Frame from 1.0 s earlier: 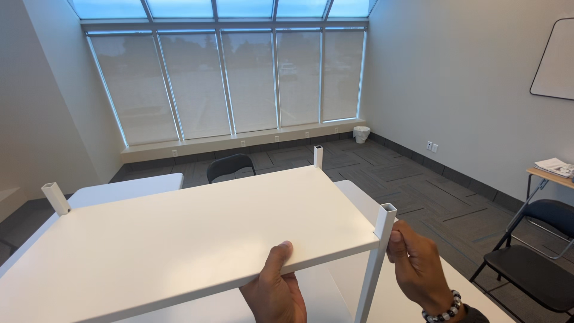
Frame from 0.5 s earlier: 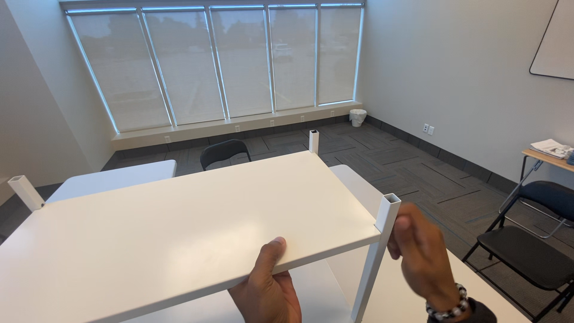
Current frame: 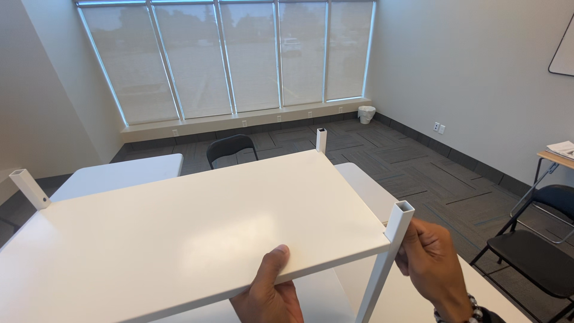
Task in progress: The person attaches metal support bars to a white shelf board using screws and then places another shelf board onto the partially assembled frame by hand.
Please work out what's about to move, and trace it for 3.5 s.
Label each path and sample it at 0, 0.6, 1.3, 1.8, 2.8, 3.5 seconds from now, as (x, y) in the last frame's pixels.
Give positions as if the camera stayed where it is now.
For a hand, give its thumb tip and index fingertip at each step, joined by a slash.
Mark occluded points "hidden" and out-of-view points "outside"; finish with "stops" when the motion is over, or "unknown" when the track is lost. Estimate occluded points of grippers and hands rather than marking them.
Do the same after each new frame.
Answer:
white shelf board: (184, 235) (194, 238) (208, 251) (199, 259) hidden hidden
left hand: (285, 248)/(244, 234) (285, 250)/(244, 238) (283, 251)/(254, 236) outside outside outside
right hand: (405, 221)/(399, 255) (414, 228)/(391, 254) (411, 233)/(408, 255) unknown

